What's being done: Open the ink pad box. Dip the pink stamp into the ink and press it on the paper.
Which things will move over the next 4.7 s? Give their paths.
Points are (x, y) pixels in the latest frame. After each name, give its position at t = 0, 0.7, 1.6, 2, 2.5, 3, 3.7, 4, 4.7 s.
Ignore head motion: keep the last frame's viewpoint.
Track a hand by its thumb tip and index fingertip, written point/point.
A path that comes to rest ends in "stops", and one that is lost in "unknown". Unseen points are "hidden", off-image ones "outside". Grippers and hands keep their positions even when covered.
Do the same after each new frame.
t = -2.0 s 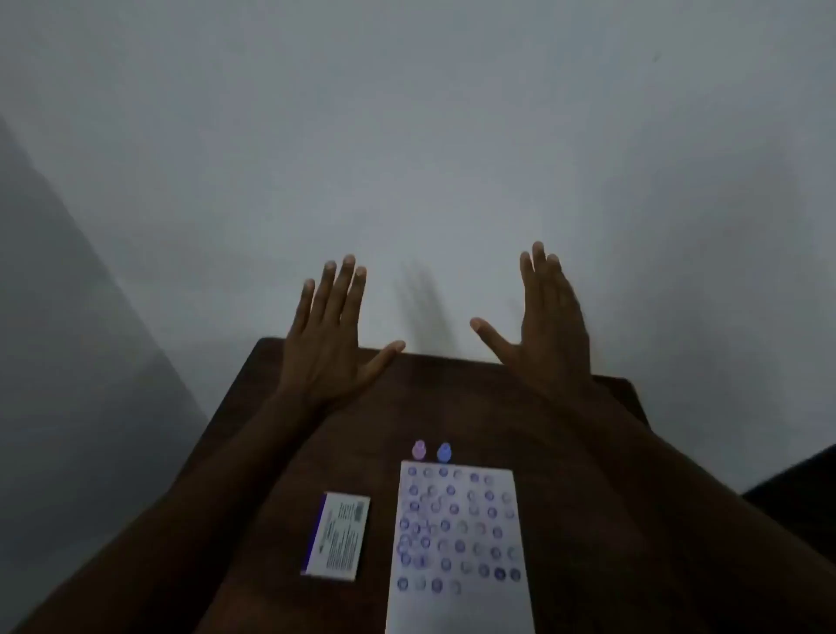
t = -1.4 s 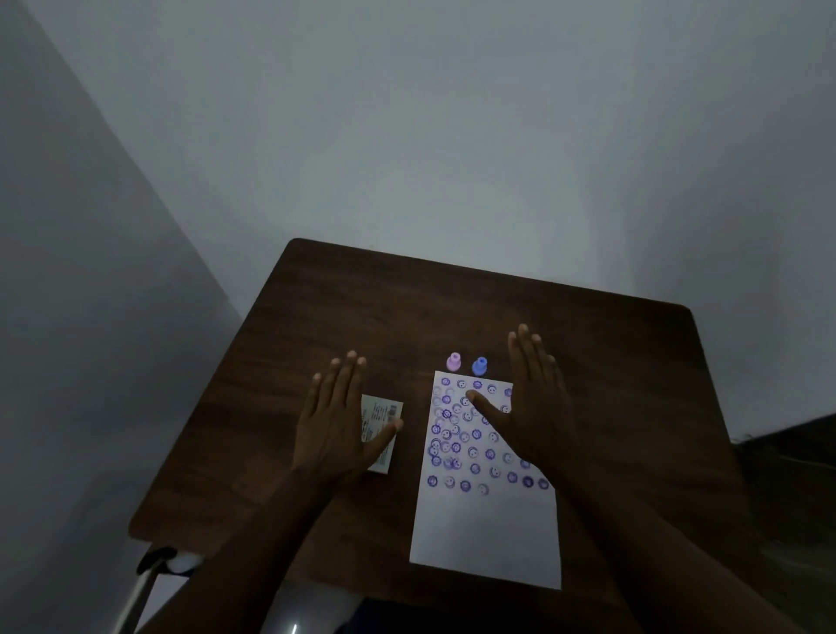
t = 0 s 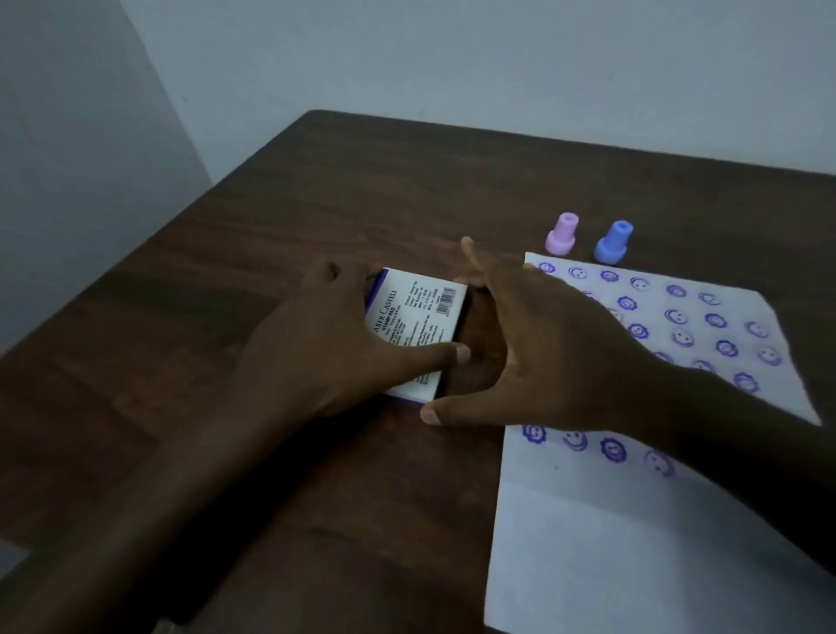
purple ink pad box with white lid: (413, 327) (400, 330) (357, 332) (361, 331) stops
pink stamp: (563, 233) (563, 233) (563, 233) (563, 233) (563, 233) (443, 240) (432, 243) (426, 292) (427, 300)
pink stamp cap: (558, 247) (558, 247) (558, 247) (558, 247) (558, 247) (425, 250) (345, 249) (329, 254) (334, 257)
left hand: (466, 356)/(390, 265) (449, 310)/(396, 288) (312, 292)/(293, 288) (325, 279)/(307, 261) (328, 274)/(307, 256) (377, 273)/(372, 226) (358, 274)/(350, 219) (348, 278)/(333, 235) (345, 281)/(335, 234)
right hand: (426, 413)/(460, 241) (418, 418)/(482, 234) (430, 408)/(471, 239) (423, 409)/(469, 238) (554, 223)/(574, 200) (447, 231)/(441, 231) (424, 239)/(426, 222) (407, 292)/(406, 277) (410, 309)/(408, 295)

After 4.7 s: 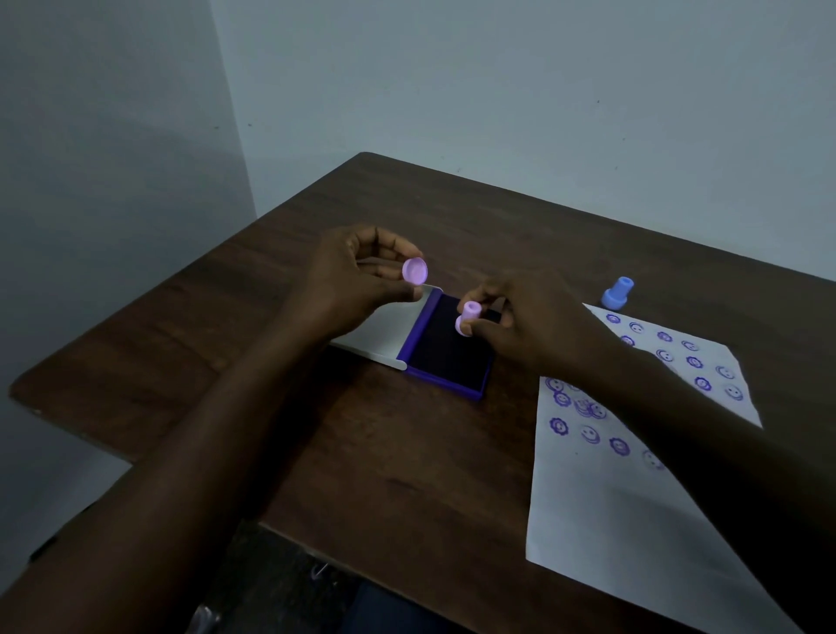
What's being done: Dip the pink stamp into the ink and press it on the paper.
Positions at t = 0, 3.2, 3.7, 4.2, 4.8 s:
pink stamp: (469, 318) (703, 470) (699, 468) (803, 400) (548, 372)
pink stamp cap: (414, 271) (500, 351) (499, 350) (498, 349) (514, 366)
left hand: (416, 291)/(414, 254) (498, 380)/(512, 331) unknown
right hand: (463, 321)/(460, 310) (685, 477)/(695, 466) (683, 477)/(692, 462) (824, 417)/(803, 378) (547, 384)/(558, 351)

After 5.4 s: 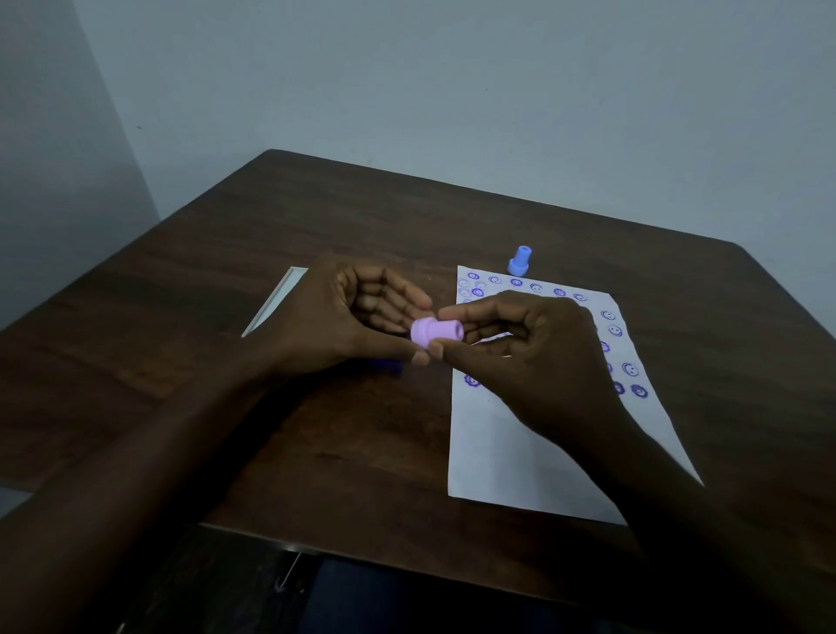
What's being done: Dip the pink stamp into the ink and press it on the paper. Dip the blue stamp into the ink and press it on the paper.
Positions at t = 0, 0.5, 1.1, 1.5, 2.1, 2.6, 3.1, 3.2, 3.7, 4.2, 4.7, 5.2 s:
pink stamp: (440, 332) (441, 316) (473, 243) stops
blue stamp: (520, 260) (520, 260) (520, 260) (519, 259) (518, 258) (420, 234) (418, 248) (418, 248) (372, 319) (372, 321) (382, 314) (586, 326)
pink stamp cap: (419, 332) (424, 321) (470, 253) stops
blue stamp cap: (517, 271) (517, 271) hidden hidden (514, 269) (403, 237) (377, 245) (361, 226) (342, 230) (348, 233) (360, 231) (398, 260)
left hand: (423, 360)/(425, 308) (426, 357)/(435, 272) (384, 281)/(383, 262) (384, 283)/(383, 265) (388, 283)/(389, 268) (396, 279)/(387, 226) (384, 267)/(386, 230) (372, 246)/(371, 208) (351, 255)/(350, 216) (356, 257)/(357, 220) (360, 257)/(364, 218) (387, 287)/(396, 240)
right hand: (435, 340)/(441, 311) (430, 320)/(443, 303) (468, 249)/(467, 242) (466, 251)/(469, 245) (515, 268)/(514, 253) (432, 248)/(420, 229) (430, 273)/(422, 240) (432, 267)/(422, 239) (373, 328)/(368, 305) (377, 336)/(370, 319) (385, 331)/(377, 305) (576, 332)/(573, 304)

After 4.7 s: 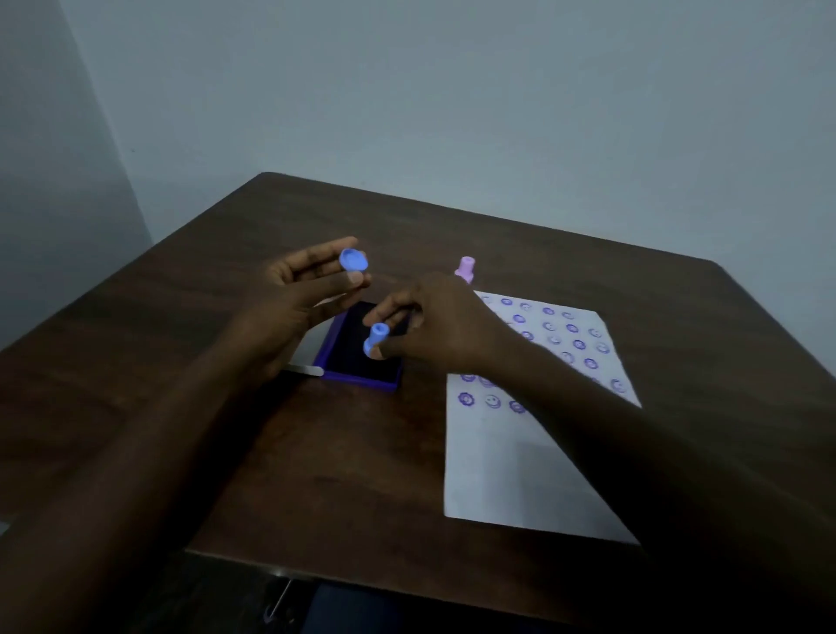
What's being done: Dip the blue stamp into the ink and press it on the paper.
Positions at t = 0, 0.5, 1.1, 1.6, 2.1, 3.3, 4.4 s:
blue stamp: (376, 340) (567, 349) (610, 407) (611, 414) (608, 418) (654, 355) (430, 317)
blue stamp cap: (354, 260) (389, 289) (395, 295) (400, 294) (396, 294) (405, 301) (409, 316)
left hand: (353, 282)/(357, 245) (381, 314)/(388, 267) (380, 321)/(394, 274) (396, 323)/(395, 275) (382, 317)/(393, 270) (397, 334)/(402, 277) (405, 345)/(422, 294)
right hand: (378, 354)/(370, 329) (563, 354)/(560, 327) (606, 412)/(605, 383) (604, 412)/(607, 390) (598, 415)/(602, 403) (663, 360)/(659, 336) (434, 330)/(439, 297)

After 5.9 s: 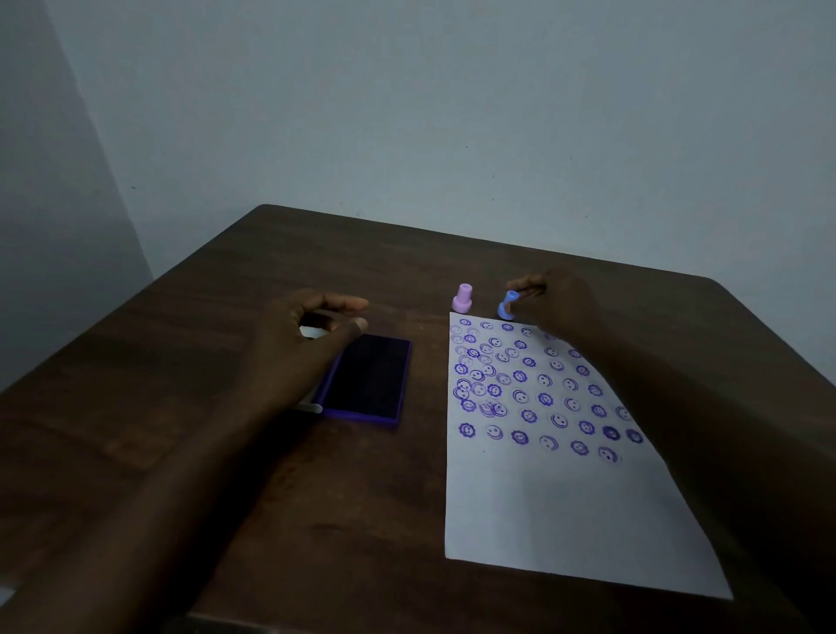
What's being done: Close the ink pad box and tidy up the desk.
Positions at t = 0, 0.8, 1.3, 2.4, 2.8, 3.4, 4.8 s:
purple ink pad box with white lid: (350, 379) (350, 379) (330, 372) (379, 369) (383, 375) (386, 372) (348, 367)
left hand: (361, 318)/(364, 298) (340, 323)/(336, 304) (308, 330)/(294, 311) (408, 352)/(374, 320) (410, 381)/(373, 333) (412, 384)/(376, 333) (503, 360)/(456, 295)
right hand: (513, 306)/(510, 289) (438, 330)/(455, 265) (358, 427)/(387, 319) (390, 432)/(430, 286) (390, 436)/(441, 280) (392, 425)/(428, 294) (534, 361)/(582, 297)

